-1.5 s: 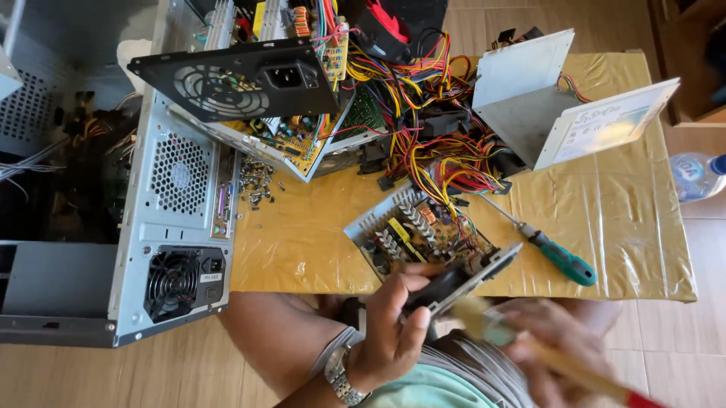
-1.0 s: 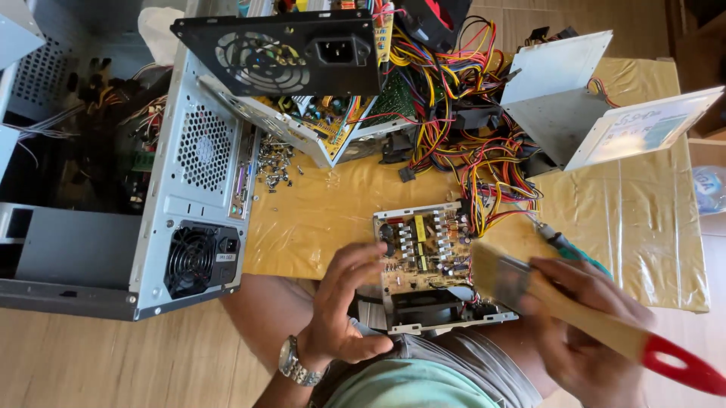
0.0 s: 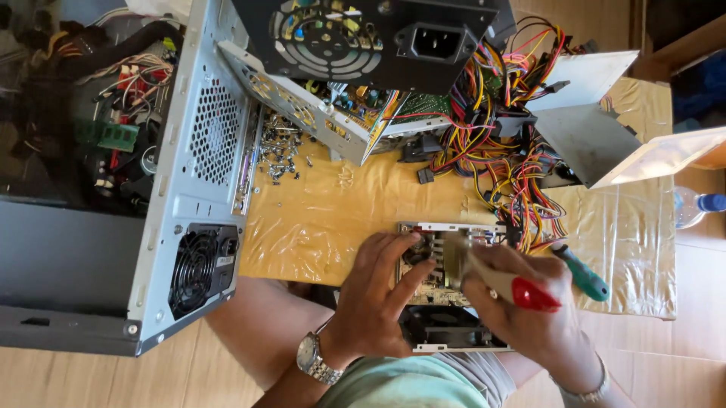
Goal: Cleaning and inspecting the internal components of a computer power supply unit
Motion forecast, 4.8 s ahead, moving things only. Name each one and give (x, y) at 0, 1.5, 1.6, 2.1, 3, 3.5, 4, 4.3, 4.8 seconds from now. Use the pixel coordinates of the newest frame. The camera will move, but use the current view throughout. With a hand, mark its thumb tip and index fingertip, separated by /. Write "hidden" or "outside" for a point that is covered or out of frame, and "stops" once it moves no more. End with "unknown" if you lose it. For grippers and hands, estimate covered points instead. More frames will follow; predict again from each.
wooden paintbrush with red tip: (499, 278) (460, 317) (468, 321) (448, 323) (499, 325) (498, 322) (506, 308) (517, 320) (514, 330)
left hand: (433, 359)/(433, 264) (434, 335)/(416, 246) (433, 339)/(418, 245) (435, 342)/(417, 245) (435, 342)/(427, 257) (422, 330)/(432, 262) (437, 344)/(433, 262) (435, 353)/(434, 262) (421, 325)/(434, 262)
right hand: (473, 280)/(478, 272) (442, 313)/(439, 307) (437, 319)/(441, 309) (435, 317)/(432, 298) (466, 311)/(485, 320) (471, 302)/(470, 297) (463, 304)/(469, 288) (471, 293)/(482, 274) (484, 314)/(478, 304)

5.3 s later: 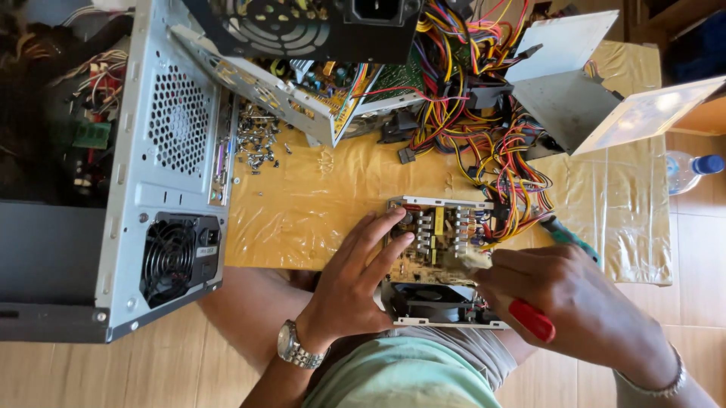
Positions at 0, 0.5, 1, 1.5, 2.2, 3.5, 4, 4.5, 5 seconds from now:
wooden paintbrush with red tip: (510, 300) (516, 282) (578, 306) (568, 266) (562, 304) (603, 200) stops
open power supply with brown circuit board and fan: (437, 263) (434, 265) (435, 264) (426, 260) (423, 257) (435, 235) stops
left hand: (397, 314)/(411, 235) (406, 327)/(412, 234) (414, 330)/(413, 236) (419, 319)/(424, 234) (421, 314)/(424, 232) (456, 384)/(397, 367) (346, 246)/(318, 252) (337, 254)/(315, 231) (333, 248)/(318, 228)
right hand: (483, 287)/(494, 292) (487, 268)/(495, 261) (535, 289)/(540, 286) (521, 256)/(526, 244) (515, 297)/(514, 291) unknown

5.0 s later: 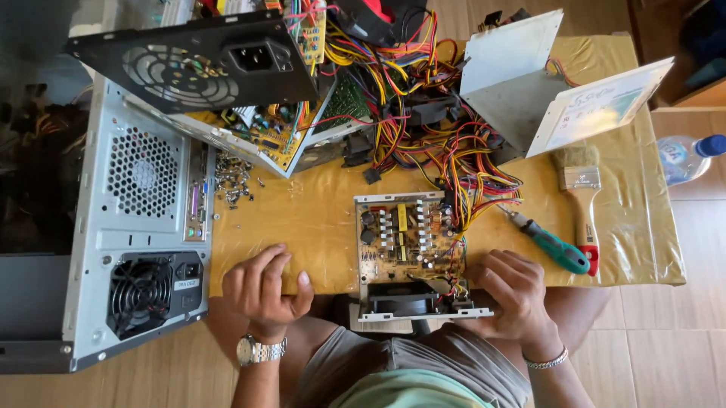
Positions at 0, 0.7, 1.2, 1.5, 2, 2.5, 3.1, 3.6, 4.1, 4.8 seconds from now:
open power supply with brown circuit board and fan: (411, 256) (411, 256) (397, 262) (397, 259) (396, 256) (385, 253) (380, 255) (381, 255) (384, 261) (386, 260)
left hand: (301, 276)/(289, 258) (451, 237)/(433, 187) (447, 224)/(447, 200) (435, 215)/(442, 186) (437, 220)/(440, 204) (427, 230)/(437, 225) (435, 238)/(443, 223) (443, 254)/(443, 233) (446, 251)/(446, 233) (445, 247)/(456, 220)
right hand: (444, 329)/(476, 289) (469, 232)/(471, 223) (484, 228)/(491, 210) (487, 221)/(495, 199) (490, 208)/(491, 194) (468, 232)/(460, 209) (459, 228)/(459, 221) (460, 209)/(461, 202) (456, 215)/(462, 204) (458, 230)/(464, 229)

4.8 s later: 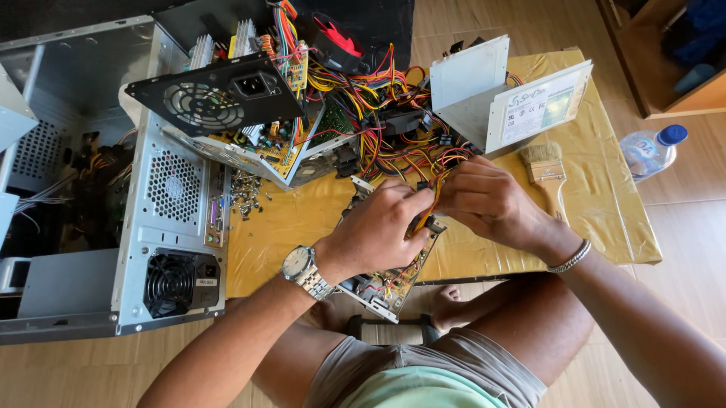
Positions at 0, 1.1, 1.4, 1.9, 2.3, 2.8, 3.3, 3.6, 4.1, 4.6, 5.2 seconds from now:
left hand: (427, 231)/(434, 207) (431, 231)/(432, 207) (432, 234)/(437, 212) (430, 236)/(434, 208) (429, 231)/(432, 203) (416, 222)/(432, 202) (431, 220)/(439, 203) (433, 219)/(438, 202) (434, 215)/(439, 202) (431, 219)/(435, 212) (431, 221)/(435, 207)
right hand: (431, 210)/(439, 210) (435, 210)/(429, 199) (432, 203)/(434, 197) (433, 193)/(420, 190) (432, 204)/(422, 202) (428, 204)/(429, 202) (430, 205)/(433, 203) (430, 205)/(431, 202) (429, 204)/(431, 202) (432, 199)/(429, 196) (440, 215)/(440, 210)

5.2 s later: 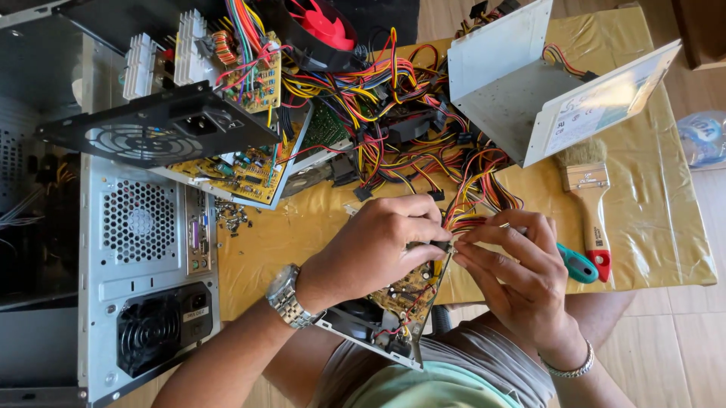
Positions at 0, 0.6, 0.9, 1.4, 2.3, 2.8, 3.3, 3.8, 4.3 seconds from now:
left hand: (446, 257)/(452, 240) (445, 249)/(450, 246) (446, 253)/(448, 247) (444, 253)/(452, 242) (403, 247)/(405, 226) (288, 291)/(283, 273) (253, 305)/(255, 295) (263, 309)/(274, 288) (276, 303)/(282, 284)
right hand: (459, 257)/(459, 250) (461, 251)/(458, 249) (461, 252)/(460, 247) (459, 256)/(460, 251) (454, 279)/(457, 271) (431, 251)/(431, 242) (453, 273)/(455, 273) (460, 270)/(455, 273) (461, 273)/(454, 274)

